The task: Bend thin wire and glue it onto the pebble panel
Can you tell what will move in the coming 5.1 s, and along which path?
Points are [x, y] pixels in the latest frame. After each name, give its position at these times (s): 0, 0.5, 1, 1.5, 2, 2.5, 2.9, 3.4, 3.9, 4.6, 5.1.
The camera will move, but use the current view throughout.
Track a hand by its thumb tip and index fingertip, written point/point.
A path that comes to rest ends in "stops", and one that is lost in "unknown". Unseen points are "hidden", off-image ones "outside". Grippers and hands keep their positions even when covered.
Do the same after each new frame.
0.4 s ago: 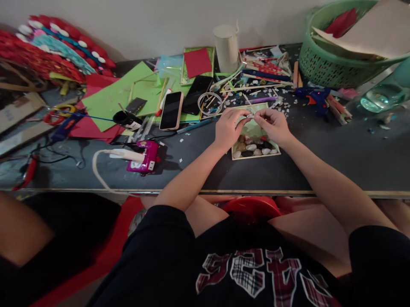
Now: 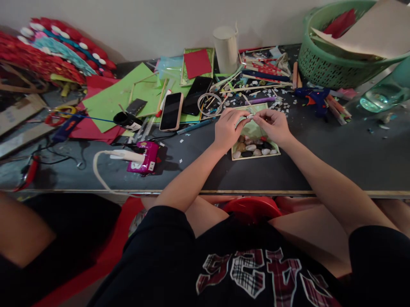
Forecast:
left hand: [250, 119]/[248, 117] [251, 122]/[251, 118] [249, 122]/[249, 117] [252, 120]/[249, 116] [251, 119]/[248, 114] [250, 120]/[249, 118] [250, 120]/[248, 118] [250, 120]/[247, 120] [247, 120]/[245, 122] stops
right hand: [251, 118]/[253, 122] [251, 119]/[255, 123] [251, 119]/[251, 120] [251, 119]/[250, 118] [250, 120]/[249, 113] [251, 122]/[249, 116] stops

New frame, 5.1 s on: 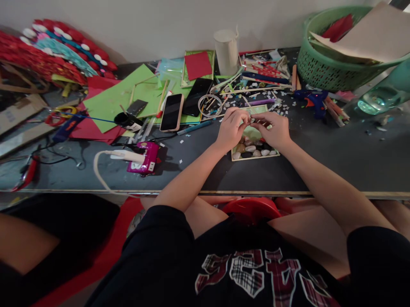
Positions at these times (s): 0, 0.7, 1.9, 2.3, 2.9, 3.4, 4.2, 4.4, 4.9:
small gray pebble: [251, 120] [252, 120] [252, 119] [252, 120] [252, 120] [252, 118] [255, 116] [254, 123] [248, 137]
left hand: [246, 119]/[244, 126] [247, 120]/[244, 125] [249, 120]/[247, 122] [249, 121]/[247, 122] [247, 121]/[248, 122] [250, 121]/[247, 120] [244, 119]/[242, 119] [240, 112]/[237, 114] [240, 114]/[235, 113]
right hand: [251, 124]/[248, 118] [251, 123]/[249, 118] [251, 123]/[250, 117] [251, 124]/[249, 118] [252, 124]/[248, 117] [249, 123]/[247, 116] [251, 119]/[251, 115] [251, 127]/[251, 123] [251, 134]/[248, 136]

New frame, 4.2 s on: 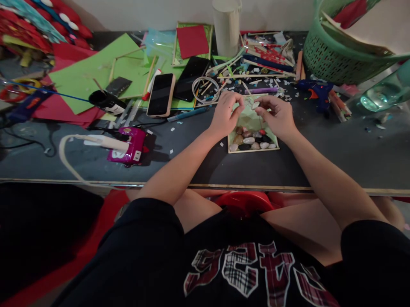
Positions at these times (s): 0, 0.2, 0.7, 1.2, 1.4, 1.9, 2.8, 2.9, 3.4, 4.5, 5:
small gray pebble: [256, 106] [254, 113] [247, 128] stops
left hand: [244, 107]/[241, 107] [239, 100]/[235, 103] [239, 103]/[233, 101] [237, 104]/[234, 103] [238, 104]/[234, 103] [242, 107]/[236, 106] [237, 103]/[234, 105] [237, 103]/[234, 105] [241, 105]/[236, 105] [238, 105]/[235, 107] [233, 102]/[233, 103]
right hand: [252, 109]/[251, 105] [250, 117]/[250, 113] [250, 126]/[246, 127] [250, 125]/[245, 126] [249, 126]/[246, 127] [246, 128]/[247, 128] [246, 125]/[247, 124] [246, 125]/[247, 125] [247, 126]/[247, 127] [247, 126]/[251, 128] [260, 114]/[260, 113]

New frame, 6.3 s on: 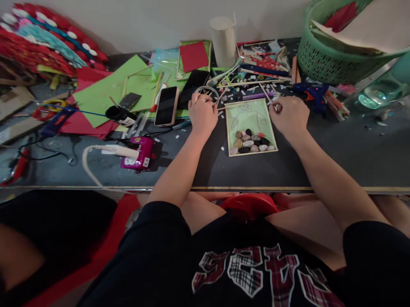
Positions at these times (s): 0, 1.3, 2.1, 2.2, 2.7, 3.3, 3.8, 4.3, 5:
thin white tape roll: [207, 97] [251, 105] [259, 102] [259, 103] [260, 105] [260, 105] [259, 106] [260, 105] [256, 108]
left hand: [217, 104]/[215, 108] [244, 115]/[245, 116] [246, 119]/[244, 112] [246, 118]/[245, 110] [230, 109]/[225, 80] [225, 110]/[234, 83] [246, 116]/[250, 101] [249, 118]/[252, 114] [249, 119]/[249, 116]
right hand: [272, 107]/[270, 108] [257, 108]/[247, 104] [248, 119]/[253, 121] [248, 119]/[254, 122] [251, 117]/[256, 121] [251, 117]/[255, 121] [252, 115]/[251, 114] [253, 114]/[251, 113] [251, 119]/[247, 116]

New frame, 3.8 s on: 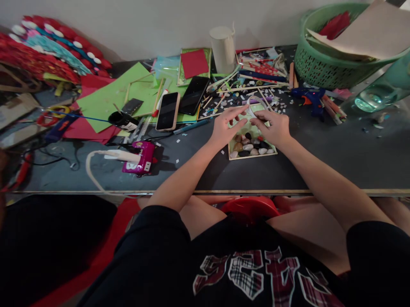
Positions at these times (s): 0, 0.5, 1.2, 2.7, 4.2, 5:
thin white tape roll: [258, 111] [258, 109] [255, 112] [256, 114] [300, 113] [300, 113]
left hand: [245, 120]/[249, 106] [248, 123]/[251, 118] [248, 123]/[248, 120] [243, 124]/[246, 126] [249, 122]/[243, 116] [249, 128]/[246, 118]

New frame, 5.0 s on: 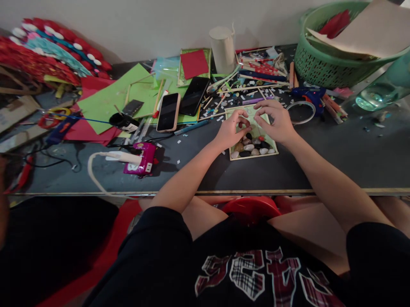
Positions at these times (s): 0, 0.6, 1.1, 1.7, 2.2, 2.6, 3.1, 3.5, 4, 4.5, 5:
thin white tape roll: [300, 113] [300, 113] [300, 113] [300, 113] [300, 113] [300, 113] [300, 113] [298, 110] [284, 108] [266, 106] [256, 105]
left hand: [249, 128]/[247, 118] [241, 115]/[241, 115] [250, 123]/[248, 121] [251, 122]/[246, 122] [253, 128]/[252, 129] [252, 126]/[249, 127] [247, 118]/[247, 119] [245, 117]/[245, 114] [245, 116]/[243, 116] [245, 117]/[242, 104] [246, 117]/[243, 108]
right hand: [254, 118]/[253, 121] [253, 128]/[253, 130] [253, 123]/[249, 123] [253, 120]/[250, 121] [254, 117]/[252, 113] [256, 114]/[255, 115] [264, 108]/[266, 109] [269, 117]/[283, 119] [269, 116]/[284, 120] [261, 110]/[262, 103] [253, 117]/[254, 104]

